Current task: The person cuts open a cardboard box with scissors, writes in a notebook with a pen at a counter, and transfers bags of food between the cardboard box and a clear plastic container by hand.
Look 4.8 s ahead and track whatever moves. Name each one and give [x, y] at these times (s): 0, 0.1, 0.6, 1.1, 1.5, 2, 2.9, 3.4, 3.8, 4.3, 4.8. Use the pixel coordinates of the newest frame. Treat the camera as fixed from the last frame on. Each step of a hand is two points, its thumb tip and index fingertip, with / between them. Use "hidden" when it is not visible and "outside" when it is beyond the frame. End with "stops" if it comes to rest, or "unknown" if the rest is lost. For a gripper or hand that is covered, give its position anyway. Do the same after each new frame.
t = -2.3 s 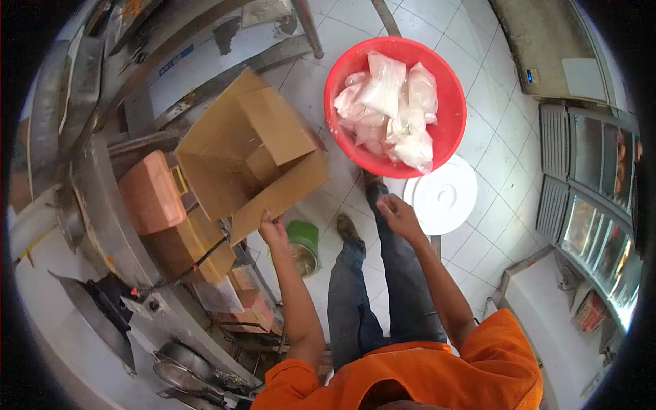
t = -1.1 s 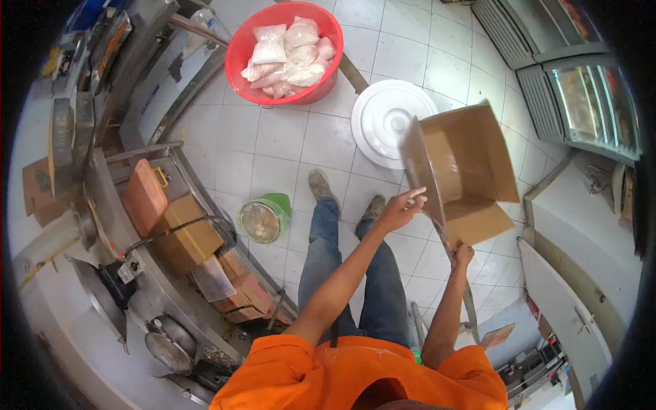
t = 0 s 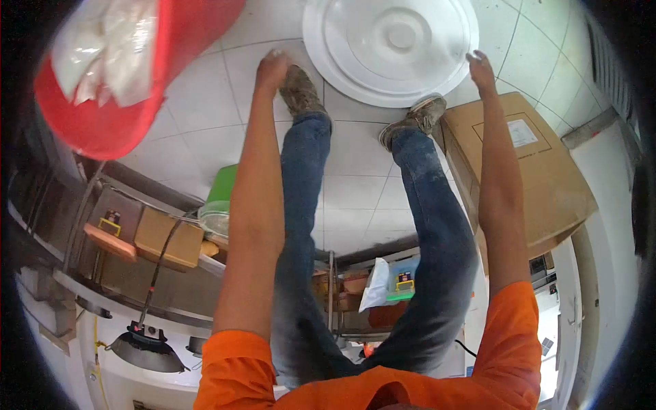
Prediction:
round white lid: [392, 39] [392, 39] [398, 26] outside hidden hidden [83, 160] [109, 176] [94, 212] [57, 243] [49, 241]
left hand: [289, 58]/[288, 56] [302, 46]/[297, 45] [313, 40]/[306, 31] outside/[108, 4] [71, 152]/[65, 159] [73, 144]/[75, 156] [119, 197]/[122, 192] [170, 211]/[177, 211] [149, 238]/[158, 232] [106, 270]/[107, 259] [71, 248]/[72, 236]
right hand: [467, 55]/[476, 51] [466, 48]/[481, 52] [487, 40]/[480, 47] unknown

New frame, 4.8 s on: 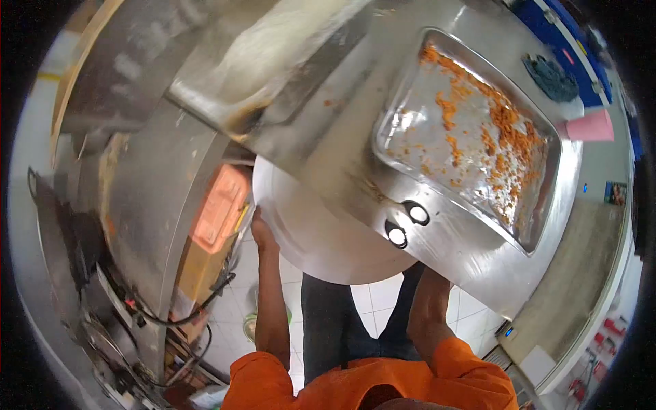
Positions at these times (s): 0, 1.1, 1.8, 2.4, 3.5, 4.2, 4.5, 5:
round white lid: [323, 234] hidden [341, 148] stops
orange rectangular lid: [220, 208] [220, 208] [220, 208] [225, 225] [268, 246] [330, 261] [331, 262] [325, 267]
clear plastic container: hidden hidden hidden hidden [277, 254] [329, 271] [330, 263] [330, 263]
left hand: [257, 207]/[265, 202] [287, 136]/[275, 131] [297, 294]/[296, 289] [288, 330]/[293, 322] [204, 210]/[213, 210] [269, 251]/[278, 252] [274, 252]/[275, 249] [273, 269]/[272, 262]
right hand: [428, 253]/[429, 246] [412, 220]/[415, 216] [306, 232]/[303, 223] [219, 220]/[226, 214] [324, 264]/[324, 265] [385, 270]/[384, 271] [381, 276]/[386, 269] [387, 279]/[382, 280]

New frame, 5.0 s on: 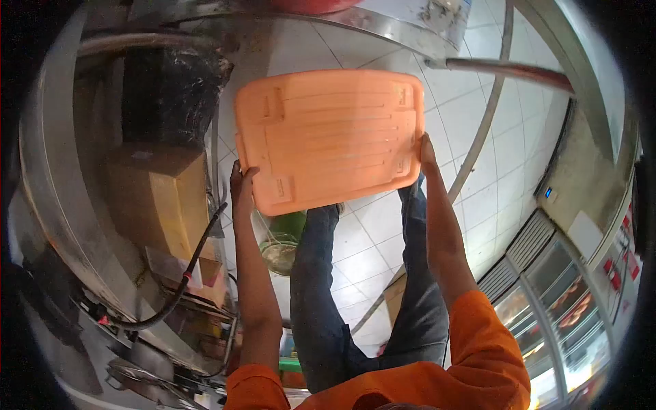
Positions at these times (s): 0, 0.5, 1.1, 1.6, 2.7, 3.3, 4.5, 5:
orange rectangular lid: [330, 139] [342, 163] [419, 222] [425, 245] [431, 253] stops
bag of orange food: hidden hidden [316, 129] [316, 129] [316, 129] [312, 135] [419, 4] [419, 4]
bag of orange food: hidden hidden hidden hidden hidden hidden [453, 86] outside
left hand: [256, 166]/[251, 158] [258, 196]/[257, 184] [431, 242]/[425, 227] [416, 282]/[416, 271] [334, 235]/[334, 224] [297, 137]/[289, 127] [414, 111]/[399, 95] [327, 197]/[315, 188]
right hand: [421, 132]/[413, 136] [451, 211]/[450, 201] [458, 301]/[461, 294] [432, 285]/[427, 285] [363, 178]/[360, 171] [332, 139]/[335, 135] [479, 90]/[468, 79] [415, 102]/[411, 95]

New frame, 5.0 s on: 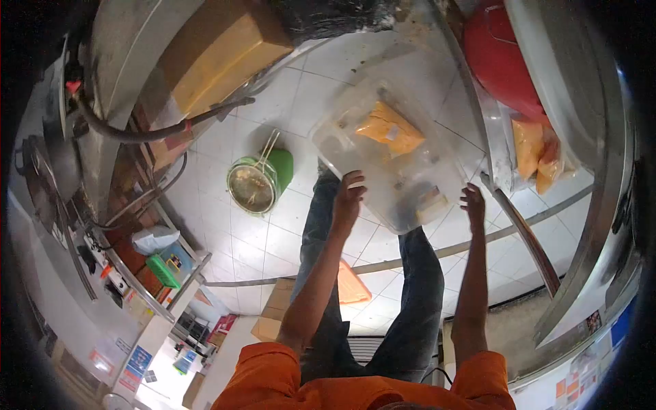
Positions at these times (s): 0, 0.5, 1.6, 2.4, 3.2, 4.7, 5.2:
clear plastic container: [387, 154] [387, 154] [428, 139] hidden hidden hidden hidden
bag of orange food: [391, 129] [391, 129] [436, 119] hidden hidden hidden hidden
black hose with red band: [154, 134] [154, 134] [201, 109] [145, 113] [145, 115] [176, 105] [192, 115]
translucent rectangular lid: [160, 105] [160, 105] [160, 105] [160, 105] [160, 105] [162, 101] [150, 38]
left hand: [363, 188]/[360, 172] [272, 149]/[265, 133] [187, 144]/[175, 138] [158, 146]/[156, 144] [160, 145]/[159, 144] [199, 145]/[188, 136] [211, 157]/[203, 145]
right hand: [465, 192]/[466, 186] [356, 176]/[356, 172] [351, 96]/[361, 85] [198, 42]/[197, 33] [178, 49]/[174, 39] [177, 121]/[166, 120] [170, 70]/[156, 75]

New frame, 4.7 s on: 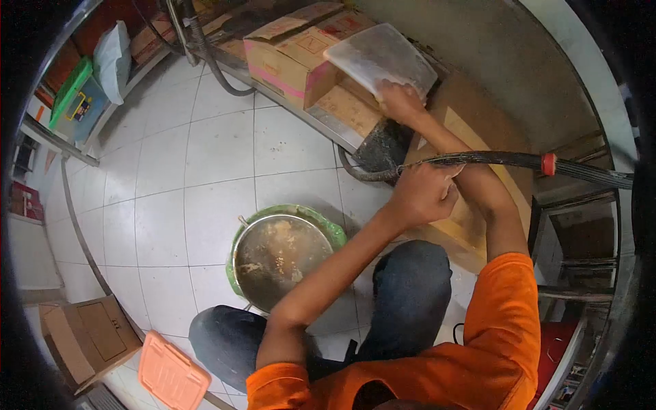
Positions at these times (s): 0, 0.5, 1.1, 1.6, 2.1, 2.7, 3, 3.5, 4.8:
bag of orange food: hidden [384, 90] [384, 90] [395, 96] [357, 104] [523, 395] outside outside [457, 399]
black hose with red band: [518, 160] [503, 185] [566, 208] stops
translucent rectangular lid: [381, 61] [501, 78] [500, 169] stops
green bucket with metal strainer: [285, 258] [285, 258] [285, 258] [288, 262] [219, 200] [220, 190] stops
taped cardboard box: [477, 179] [477, 179] [477, 179] [477, 179] [477, 179] [477, 179] [477, 179] [477, 179] [472, 209]
left hand: [451, 191]/[457, 165] [425, 216]/[441, 194] [221, 261]/[227, 259] [229, 261]/[236, 259] [169, 185]/[181, 186] [198, 161]/[204, 157] [288, 206]/[288, 195] [416, 257]/[417, 251] [394, 205]/[405, 204]
right hand: [385, 97]/[384, 76] [513, 130]/[517, 112] [391, 197]/[390, 191] [402, 103]/[419, 101] [369, 82]/[374, 82] [540, 366]/[543, 357] outside outside [523, 228]/[521, 243]

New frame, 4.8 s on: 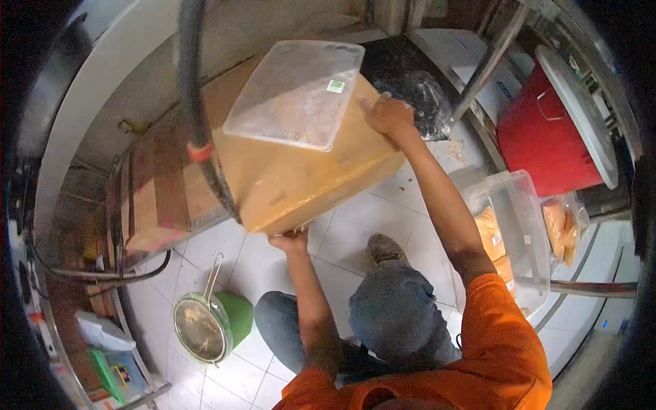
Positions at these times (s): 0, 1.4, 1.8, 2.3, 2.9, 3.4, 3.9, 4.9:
taped cardboard box: [308, 149] [291, 134] [305, 146] [315, 169] [329, 189] [338, 199] [339, 232] [361, 289]
left hand: [268, 222]/[280, 206] [265, 226]/[268, 211] [243, 229]/[249, 211] [259, 256]/[265, 236] [286, 278]/[290, 259] [290, 288]/[294, 272] [294, 319]/[296, 309] [278, 353]/[288, 354]
right hand: [356, 96]/[383, 98] [269, 56]/[282, 47] [285, 59]/[299, 46] [304, 75]/[320, 59] [315, 91]/[327, 79] [335, 93]/[346, 81] [335, 125]/[346, 115] [399, 207]/[401, 205]

